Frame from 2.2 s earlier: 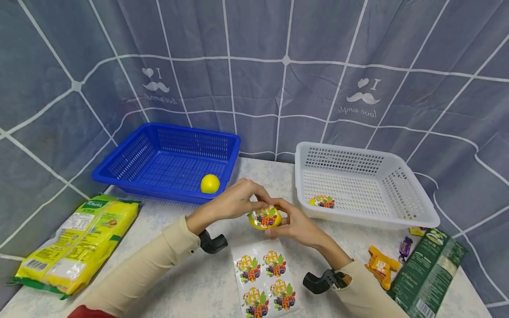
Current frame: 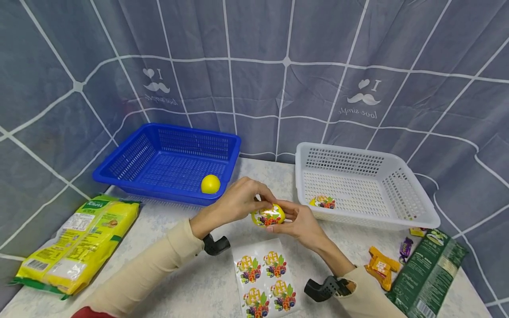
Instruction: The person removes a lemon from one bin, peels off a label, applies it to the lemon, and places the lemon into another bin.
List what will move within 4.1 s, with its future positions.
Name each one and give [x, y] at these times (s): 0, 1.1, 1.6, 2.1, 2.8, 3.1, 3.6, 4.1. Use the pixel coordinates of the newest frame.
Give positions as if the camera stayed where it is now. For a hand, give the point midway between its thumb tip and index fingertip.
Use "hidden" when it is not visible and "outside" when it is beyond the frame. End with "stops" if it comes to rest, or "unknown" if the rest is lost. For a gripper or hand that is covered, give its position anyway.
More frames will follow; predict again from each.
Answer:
yellow lemon with fruit sticker: [268, 216] [274, 206] [275, 207] [276, 207] [275, 203] [279, 200] [310, 181] [326, 181]
left hand: [271, 206] [274, 206] [276, 207] [275, 207] [274, 202] [278, 198] [311, 180] [329, 180]
right hand: [265, 215] [271, 205] [274, 205] [287, 208] [370, 205] [413, 206] [431, 207] [428, 207]

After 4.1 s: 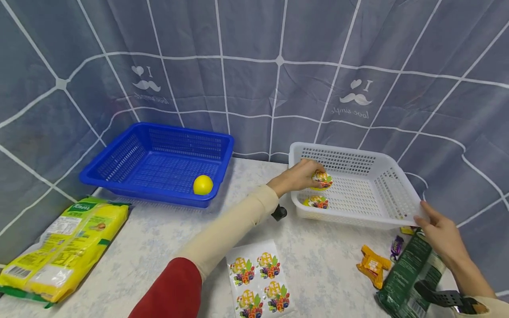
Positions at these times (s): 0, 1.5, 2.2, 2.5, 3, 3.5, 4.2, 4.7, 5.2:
yellow lemon with fruit sticker: [320, 181] [309, 191] stops
yellow lemon: [203, 185] [203, 185] [203, 185] [203, 185] [203, 185] [203, 185] [200, 188] [199, 184] [195, 173]
left hand: [322, 180] [312, 183] [251, 172] [226, 162] [200, 164] [202, 180] [197, 188] [197, 185] [194, 170]
right hand: [419, 206] [419, 206] [417, 203] [376, 185] [265, 175] [215, 181] [216, 182] [216, 183] [229, 186]

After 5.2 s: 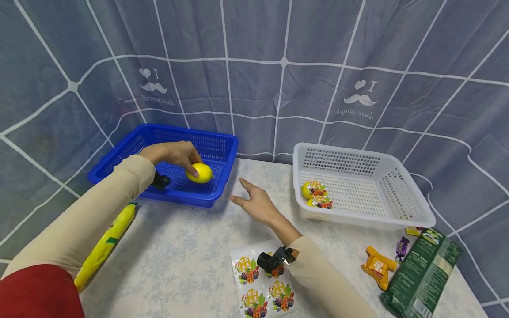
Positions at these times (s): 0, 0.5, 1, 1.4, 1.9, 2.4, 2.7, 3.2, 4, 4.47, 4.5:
yellow lemon: [200, 173] [213, 156] [250, 169] [262, 180] [266, 188] [264, 202] stops
white sheet of fruit stickers: [262, 283] [262, 283] [262, 283] [262, 283] [262, 283] [262, 283] [262, 283] [262, 283] [265, 248] [272, 229] [272, 229]
round colorful fruit sticker: [246, 269] [246, 269] [246, 269] [246, 269] [246, 269] [246, 269] [246, 269] [246, 269] [250, 237] [260, 214] [260, 214]
left hand: [199, 171] [210, 154] [247, 168] [259, 178] [264, 190] [262, 203] [262, 203] [262, 202] [265, 191] [259, 202] [259, 202]
right hand: [233, 186] [245, 190] [262, 180] [267, 179] [267, 187] [266, 202] [267, 203] [277, 236] [284, 233] [294, 217] [293, 217]

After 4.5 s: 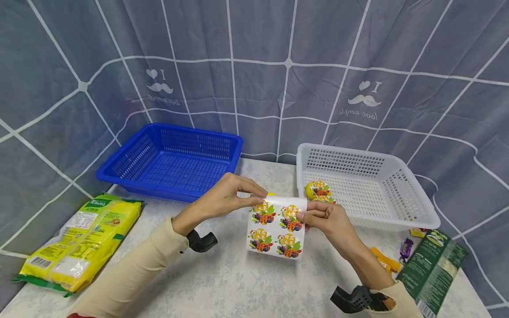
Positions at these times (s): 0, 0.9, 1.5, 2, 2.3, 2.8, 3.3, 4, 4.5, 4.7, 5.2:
yellow lemon: [270, 195] [270, 195] [270, 195] [269, 201] [266, 204] [262, 213] [262, 214] [264, 213] [265, 211] [266, 210] [270, 209]
white sheet of fruit stickers: [276, 228] [266, 259] [261, 274] stops
right hand: [297, 216] [283, 238] [279, 242] [268, 200] [262, 206] [255, 213] [255, 214] [257, 209] [259, 207] [260, 207] [263, 208]

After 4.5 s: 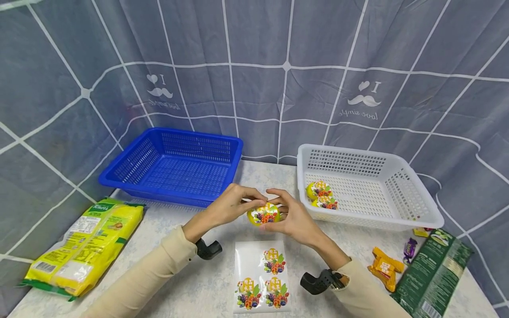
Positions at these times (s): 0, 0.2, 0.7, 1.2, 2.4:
yellow lemon: [263, 215] [265, 213] [268, 211] [272, 208] hidden
left hand: [263, 205] [264, 205] [267, 206] [274, 207] unknown
right hand: [260, 209] [261, 209] [265, 210] [270, 206] unknown

